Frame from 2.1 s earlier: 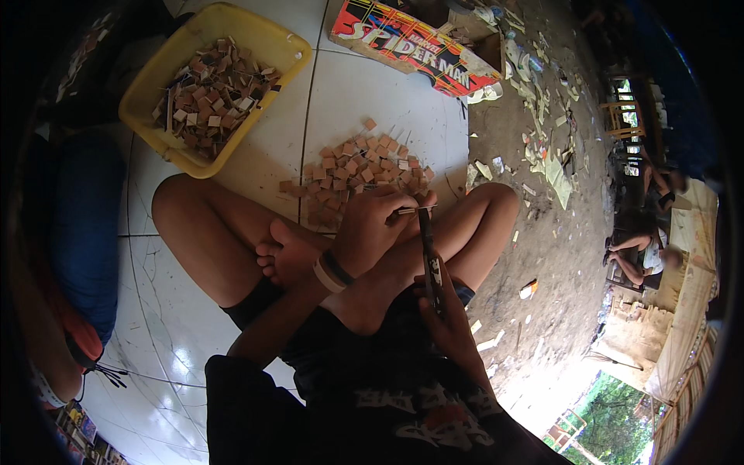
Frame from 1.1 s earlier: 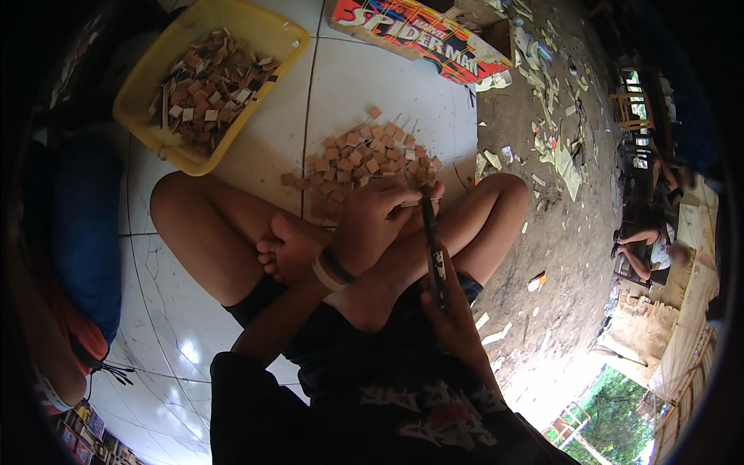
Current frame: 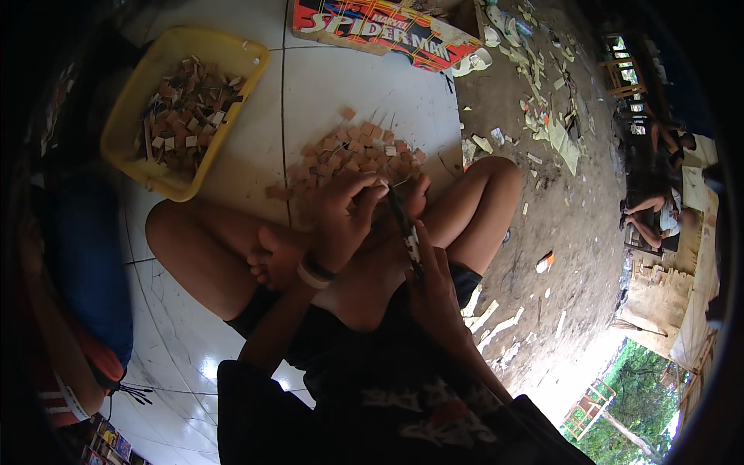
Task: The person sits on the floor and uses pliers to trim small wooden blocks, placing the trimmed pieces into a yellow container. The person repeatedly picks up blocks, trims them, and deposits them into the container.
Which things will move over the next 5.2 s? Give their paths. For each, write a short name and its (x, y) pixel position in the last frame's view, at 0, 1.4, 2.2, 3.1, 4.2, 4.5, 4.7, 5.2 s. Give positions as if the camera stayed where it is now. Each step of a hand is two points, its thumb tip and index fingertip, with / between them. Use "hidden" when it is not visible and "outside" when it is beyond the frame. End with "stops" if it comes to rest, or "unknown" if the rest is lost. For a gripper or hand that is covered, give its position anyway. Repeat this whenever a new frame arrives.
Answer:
long dark metal pliers: (407, 232) (425, 252) (425, 254) (421, 263) (419, 262) (421, 265) (430, 265) (428, 263)
small square brown block: (382, 186) (381, 195) (379, 195) (394, 201) (401, 205) (409, 215) (387, 215) (391, 93)
left hand: (382, 186)/(381, 176) (384, 195)/(384, 191) (406, 204)/(411, 181) (394, 201)/(391, 203) (401, 217)/(403, 206) (411, 220)/(409, 214) (392, 218)/(384, 209) (334, 156)/(329, 137)
right hand: (418, 272)/(423, 224) (423, 290)/(430, 242) (422, 289)/(430, 244) (423, 301)/(424, 258) (420, 304)/(416, 268) (406, 301)/(403, 304) (415, 293)/(414, 283) (418, 292)/(416, 274)

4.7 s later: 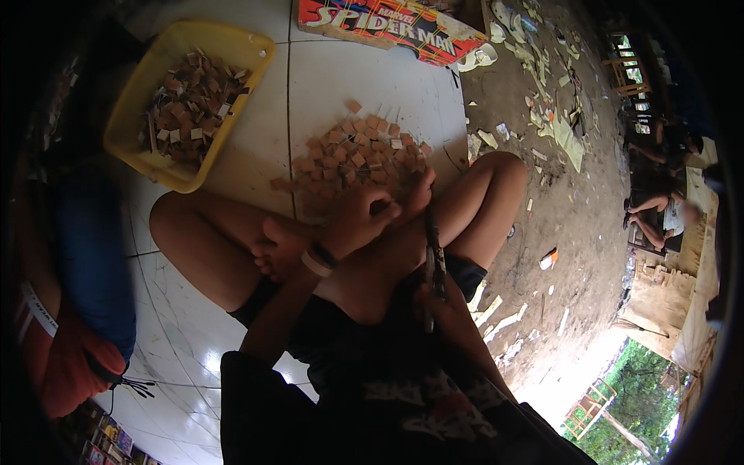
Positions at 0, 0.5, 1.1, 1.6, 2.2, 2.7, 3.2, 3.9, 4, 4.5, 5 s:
long dark metal pliers: (435, 258) (433, 257) (431, 254) (429, 256) (427, 247) (425, 248) (426, 247) (416, 235) (418, 236) (435, 243) (432, 243)
small square brown block: (393, 208) (396, 87) stops
small square brown block: hidden hidden (371, 156) (384, 161) (404, 196) (402, 199) (402, 200) (403, 188) (405, 188) (390, 177) (394, 185)
left hand: (397, 210)/(389, 202) (340, 149)/(334, 130) (377, 162)/(380, 147) (385, 169)/(389, 156) (403, 204)/(410, 190) (402, 203)/(411, 191) (401, 205)/(409, 193) (397, 192)/(403, 180) (398, 192)/(402, 180) (387, 180)/(390, 171) (396, 186)/(398, 183)
right hand: (420, 287)/(419, 277) (423, 285)/(421, 267) (422, 287)/(422, 266) (419, 285)/(419, 264) (417, 284)/(424, 250) (416, 284)/(424, 249) (418, 282)/(429, 245) (424, 269)/(432, 223) (423, 271)/(431, 225) (431, 279)/(442, 232) (425, 278)/(437, 232)

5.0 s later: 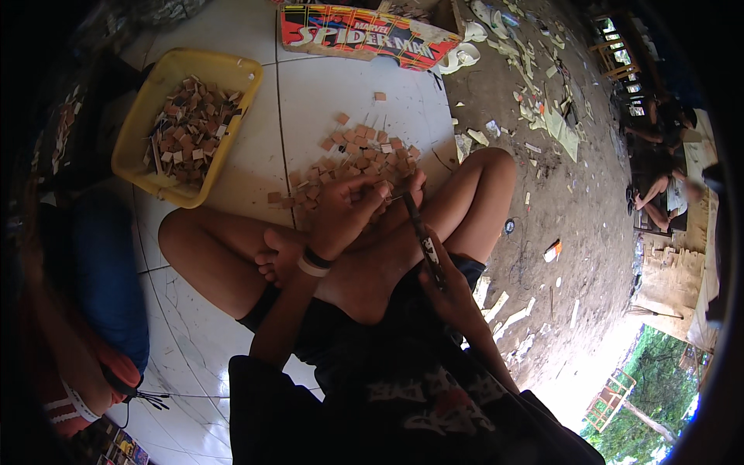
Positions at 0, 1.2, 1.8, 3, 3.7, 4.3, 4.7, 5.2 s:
small square brown block: (384, 188) (382, 185) (394, 191) (402, 199) (372, 127) (348, 76) stops
small square brown block: hidden hidden hidden hidden hidden (350, 166) (393, 188) (395, 191)
left hand: (385, 189)/(387, 186) (395, 198)/(396, 189) (391, 197)/(395, 184) (401, 207)/(404, 194) (333, 159)/(333, 152) (353, 169)/(346, 164) (392, 193)/(383, 183) (393, 196)/(386, 187)
right hand: (422, 275)/(429, 229) (433, 291)/(407, 260) (423, 280)/(418, 252) (411, 283)/(406, 281) (421, 276)/(424, 254) (417, 277)/(417, 256) (408, 277)/(410, 248) (409, 274)/(410, 247)

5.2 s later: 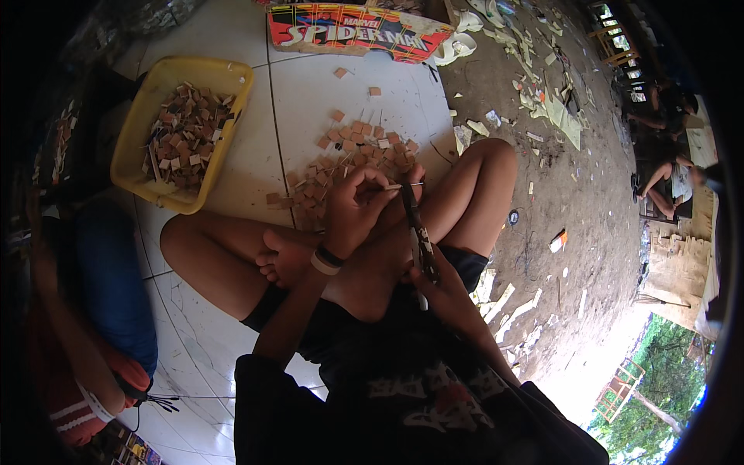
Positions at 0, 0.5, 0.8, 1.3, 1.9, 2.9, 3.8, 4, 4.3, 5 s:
small square brown block: (393, 187) (392, 183) (391, 187) (377, 175) (380, 182) (379, 187) (397, 193) (399, 193) (398, 192) (409, 206)
left hand: (391, 192)/(384, 183) (388, 188)/(389, 178) (383, 188)/(385, 179) (376, 179)/(378, 165) (382, 184)/(384, 173) (397, 193)/(400, 177) (396, 198)/(399, 186) (400, 200)/(402, 187) (400, 200)/(402, 187) (401, 208)/(404, 195)
right hand: (410, 270)/(411, 243) (413, 265)/(422, 222) (426, 263)/(428, 215) (432, 266)/(439, 219) (425, 268)/(432, 222) (433, 283)/(412, 265) (428, 273)/(419, 252) (428, 273)/(418, 252) (427, 273)/(418, 254) (426, 264)/(433, 246)

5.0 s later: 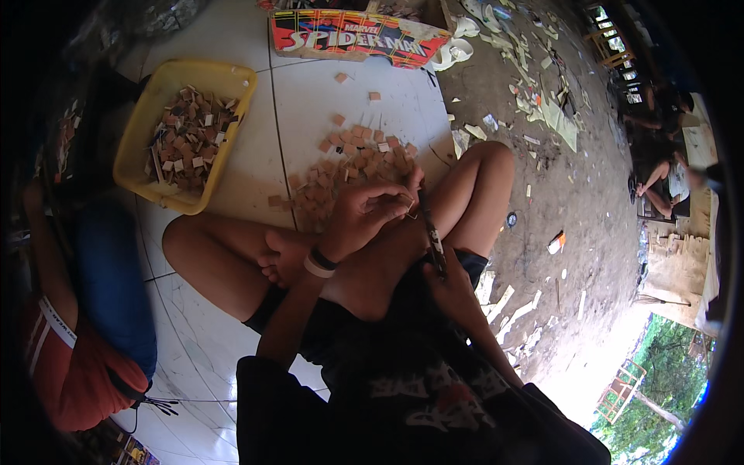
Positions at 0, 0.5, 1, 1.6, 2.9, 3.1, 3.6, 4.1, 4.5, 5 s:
long dark metal pliers: (432, 232) (436, 241) (431, 243) (418, 241) (419, 238) (420, 238) (410, 231) (431, 230) (423, 235) (425, 234)
small square brown block: (409, 203) (361, 102) stops
small square brown block: hidden hidden (358, 181) (390, 193) (390, 193) (391, 192) (388, 187) (371, 176) (379, 184) (379, 184)
left hand: (401, 209)/(404, 196) (331, 182)/(327, 170) (360, 188)/(352, 174) (392, 194)/(386, 185) (392, 194)/(386, 185) (392, 195)/(387, 186) (384, 190)/(382, 180) (372, 178)/(369, 168) (379, 184)/(377, 174) (381, 186)/(381, 179)
right hand: (425, 265)/(433, 247) (425, 266)/(427, 249) (423, 270)/(423, 255) (411, 276)/(412, 253) (409, 275)/(411, 249) (410, 274)/(413, 248) (421, 264)/(423, 215) (430, 263)/(438, 215) (422, 268)/(429, 221) (423, 267)/(429, 221)

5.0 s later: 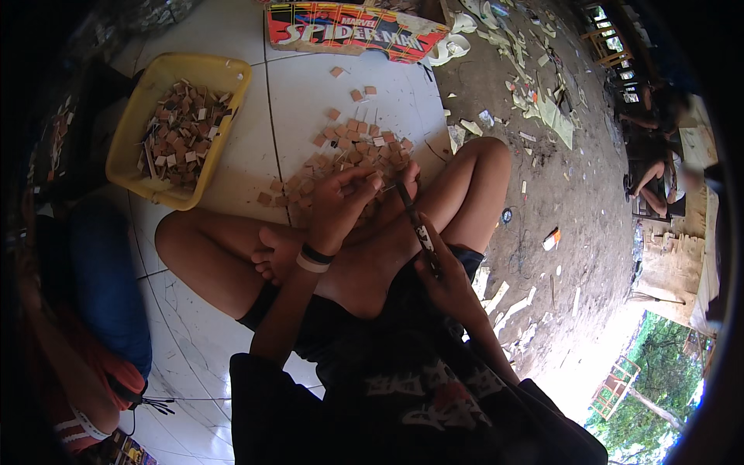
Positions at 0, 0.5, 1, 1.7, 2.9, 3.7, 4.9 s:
small square brown block: (374, 179) (373, 179) (378, 175) (393, 189) (395, 191) (344, 75) (344, 75)
left hand: (377, 181)/(377, 174) (390, 186)/(392, 172) (372, 178)/(378, 176) (389, 195)/(389, 183) (393, 196)/(396, 186) (338, 178)/(342, 167) (387, 181)/(382, 180)
right hand: (419, 263)/(425, 217) (413, 273)/(405, 241) (416, 273)/(404, 241) (419, 266)/(412, 240) (410, 267)/(410, 255) (419, 261)/(419, 246) (410, 264)/(419, 225)

